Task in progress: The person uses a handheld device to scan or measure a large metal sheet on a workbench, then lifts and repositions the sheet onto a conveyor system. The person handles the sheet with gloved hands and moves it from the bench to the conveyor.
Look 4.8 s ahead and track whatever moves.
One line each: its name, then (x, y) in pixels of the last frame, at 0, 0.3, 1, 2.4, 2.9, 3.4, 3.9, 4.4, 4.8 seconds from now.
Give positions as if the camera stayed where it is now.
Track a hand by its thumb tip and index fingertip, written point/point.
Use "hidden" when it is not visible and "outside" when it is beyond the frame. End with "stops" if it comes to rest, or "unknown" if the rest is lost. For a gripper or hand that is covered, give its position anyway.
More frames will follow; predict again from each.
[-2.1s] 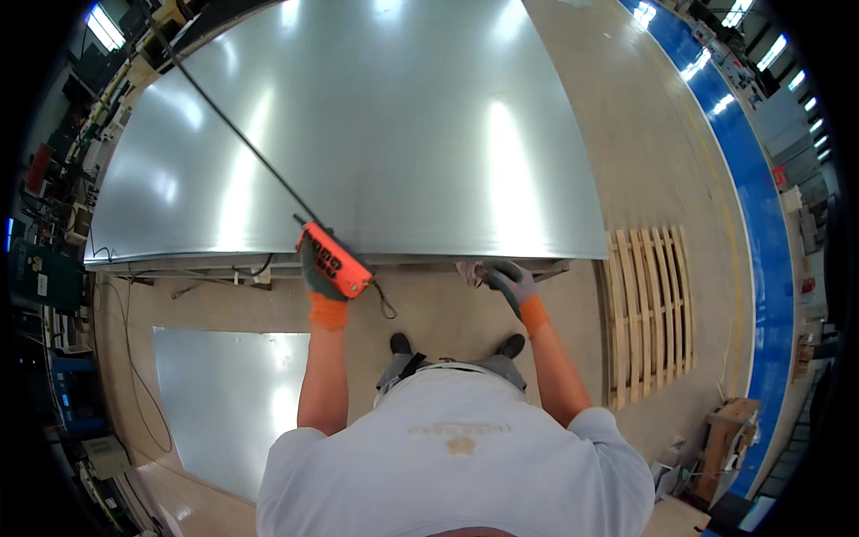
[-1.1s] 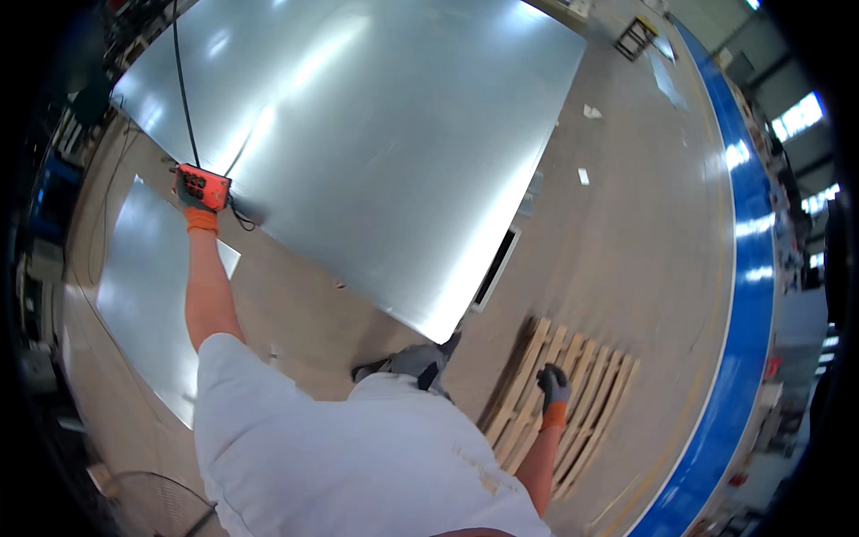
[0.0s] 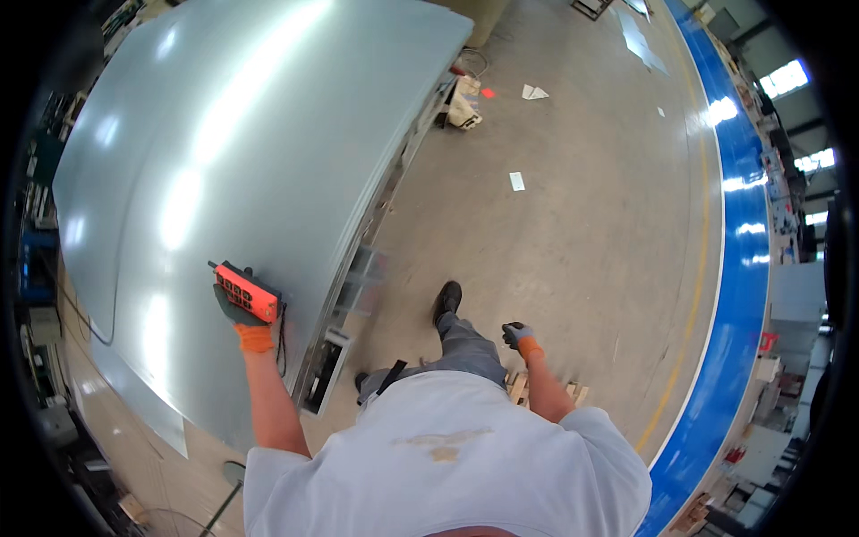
orange crane remote control: (247, 291) (270, 245) (265, 243) (412, 38) (416, 33) (415, 41) (415, 20) outside outside
black lifting sling cable: (81, 315) (81, 315) (81, 315) (81, 315) outside outside outside outside outside
left hand: (218, 285)/(230, 266) (238, 238)/(251, 225) (234, 250)/(236, 239) (395, 39)/(386, 41) (406, 36)/(395, 40) (401, 45)/(389, 50) (403, 24)/(390, 26) outside outside
right hand: (503, 325)/(503, 327) (552, 259)/(551, 262) (525, 60)/(522, 63) outside outside outside outside outside outside

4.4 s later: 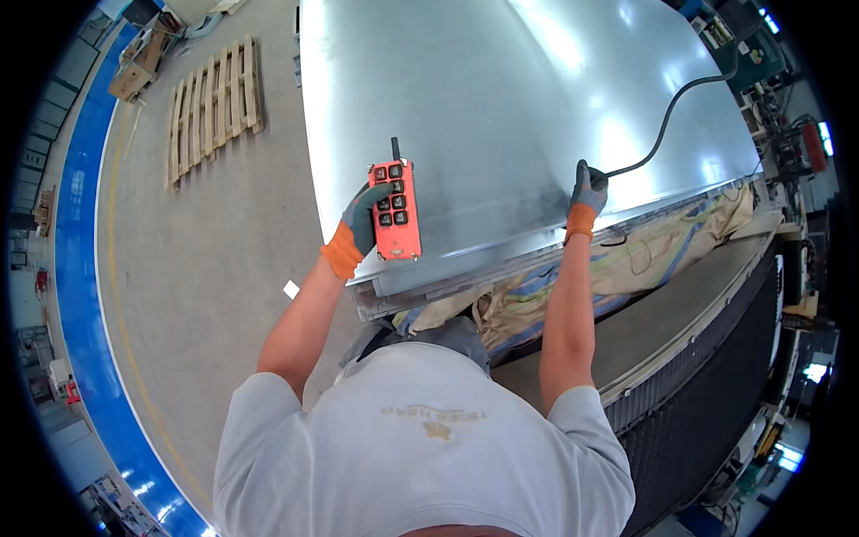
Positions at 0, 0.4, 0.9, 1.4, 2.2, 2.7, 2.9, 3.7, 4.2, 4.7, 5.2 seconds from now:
orange crane remote control: (393, 209) (379, 225) (378, 232) (385, 228) (376, 224) (334, 213) (314, 207) (247, 162) (234, 143) (231, 125) (199, 131)
bundle of large galvanized metal sheets: (544, 81) (544, 81) (544, 81) (544, 81) (567, 61) (561, 36) (551, 31) (517, 8) outside outside outside
black lifting sling cable: (667, 114) (669, 112) (676, 116) (685, 113) (652, 63) stops
left hand: (384, 186)/(397, 185) (378, 187)/(386, 191) (377, 197)/(384, 205) (380, 196)/(390, 197) (375, 183)/(390, 188) (329, 160)/(347, 169) (309, 163)/(328, 165) (239, 124)/(254, 137) (229, 109)/(243, 125) (225, 91)/(242, 104) (200, 104)/(211, 106)
right hand: (582, 162)/(586, 168) (585, 158)/(588, 168) (587, 164)/(590, 175) (605, 160)/(611, 173) (479, 208)/(511, 175) (461, 180)/(496, 146) (453, 167)/(489, 133) (404, 108)/(449, 90) (378, 87)/(420, 71) (369, 72)/(411, 55) (377, 71)/(410, 52)

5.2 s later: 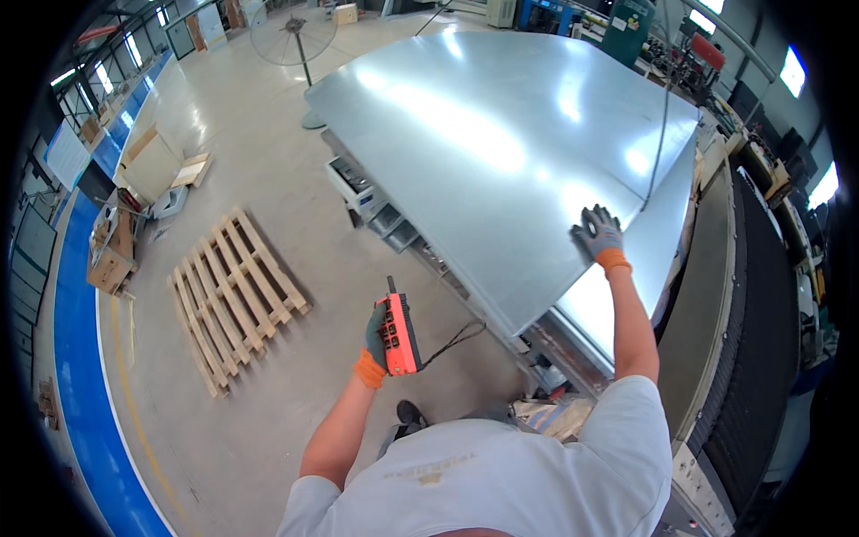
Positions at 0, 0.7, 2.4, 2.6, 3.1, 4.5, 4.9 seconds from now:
orange crane remote control: (397, 334) (269, 270) (297, 71) (317, 62) (371, 37) (396, 64) (412, 54)
bundle of large galvanized metal sheets: (544, 121) (482, 100) (437, 24) (444, 21) (509, 26) stops
left hand: (379, 302)/(400, 302) (257, 249)/(269, 248) (305, 65)/(308, 70) (326, 57)/(327, 61) (380, 34)/(379, 38) (401, 65)/(403, 70) (419, 54)/(420, 58)
right hand: (576, 230)/(587, 209) (577, 200)/(602, 206) (390, 94)/(398, 97) (380, 91)/(387, 92) (381, 57)/(389, 57) (492, 62)/(498, 66) (511, 62)/(514, 62)

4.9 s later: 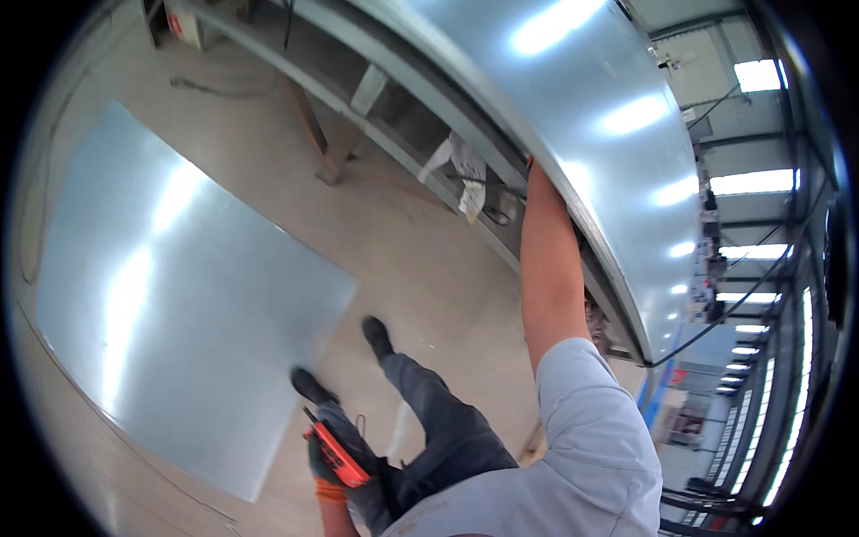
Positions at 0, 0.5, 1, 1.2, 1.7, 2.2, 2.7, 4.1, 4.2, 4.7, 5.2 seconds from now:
orange crane remote control: (338, 454) (304, 454) (278, 351) (307, 272) (334, 212) (317, 211) (311, 210) (502, 43) (498, 43) (477, 45) (464, 48)
bundle of large galvanized metal sheets: (591, 87) (591, 87) (591, 87) (591, 87) (591, 87) (579, 74) (609, 72) (699, 108) (706, 107) (715, 104) (715, 104)
left hand: (309, 437)/(325, 423) (275, 431)/(290, 420) (246, 313)/(269, 305) (279, 209)/(302, 206) (326, 161)/(354, 152) (332, 135)/(342, 151) (314, 133)/(333, 148) outside/(526, 8) outside/(521, 11) outside/(496, 9) outside/(500, 11)
right hand: (540, 111)/(567, 112) (528, 118)/(552, 120) (513, 107)/(536, 106) (521, 108)/(543, 108) (459, 256)/(474, 247) (601, 224)/(582, 212) (607, 215)/(602, 211) (577, 205)/(578, 202) (568, 208)/(575, 201) (541, 159)/(557, 163) (506, 269)/(498, 258)

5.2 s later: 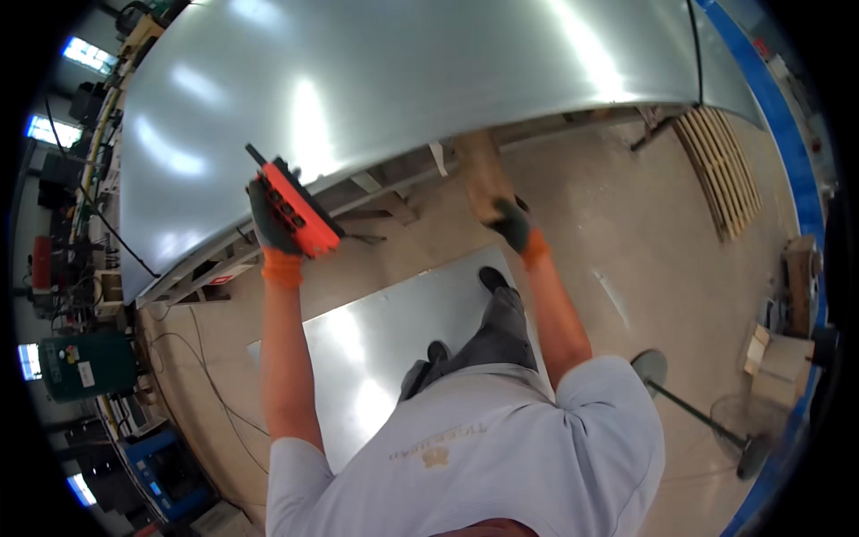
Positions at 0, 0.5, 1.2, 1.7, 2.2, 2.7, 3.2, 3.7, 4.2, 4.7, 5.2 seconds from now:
orange crane remote control: (298, 208) (409, 342) (506, 418) (429, 304) (364, 352) (468, 335) (524, 323) (568, 333) (580, 334) (572, 333) (578, 343)
bundle of large galvanized metal sheets: (389, 47) (389, 47) (389, 47) (389, 47) (389, 47) (365, 11) (437, 9) outside outside outside outside
black lifting sling cable: (698, 47) (698, 47) (698, 47) (698, 47) (698, 47) hidden hidden outside hidden outside outside
long wooden plank: (481, 164) (521, 260) (524, 432) (502, 214) (508, 175) stops
left hand: (249, 186)/(273, 164) (392, 306)/(417, 304) (506, 400)/(517, 409) (418, 279)/(452, 287) (348, 340)/(367, 339) (448, 330)/(461, 314) (506, 327)/(511, 303) (542, 335)/(549, 310) (565, 344)/(565, 319) (579, 351)/(549, 315) (586, 358)/(559, 317)
right hand: (502, 201)/(497, 193) (548, 429)/(553, 421) outside (450, 364)/(466, 350) (639, 138)/(670, 133) (688, 44)/(698, 44) (691, 30)/(686, 39) (681, 27)/(673, 36) (680, 26)/(675, 35) (680, 27)/(676, 40) (677, 22)/(675, 29)

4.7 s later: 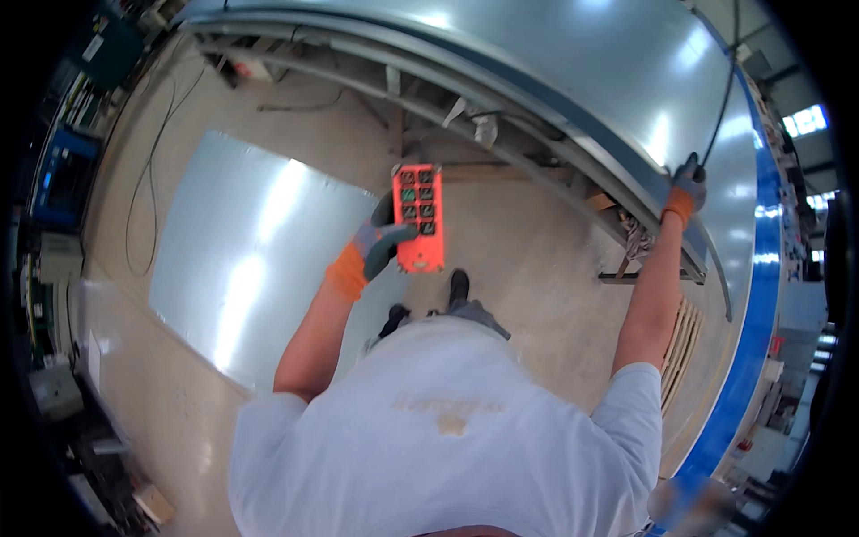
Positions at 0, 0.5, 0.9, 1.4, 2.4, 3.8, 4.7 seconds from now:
orange crane remote control: (419, 217) (415, 224) (410, 225) (415, 223) (455, 161) (489, 111) (505, 104)
bundle of large galvanized metal sheets: (577, 34) outside outside outside outside outside outside
black lifting sling cable: (730, 81) (729, 72) (719, 68) (716, 62) (715, 29) (707, 10) (712, 18)
left hand: (411, 229)/(415, 194) (411, 233)/(420, 199) (403, 235)/(415, 204) (408, 234)/(417, 206) (444, 143)/(454, 144) (490, 92)/(486, 96) (509, 84)/(507, 87)
right hand: (692, 154)/(684, 167) (693, 149)/(690, 160) (682, 142)/(683, 152) (686, 122)/(686, 124) (692, 100)/(690, 102) (688, 92)/(695, 96) (689, 103)/(691, 107)

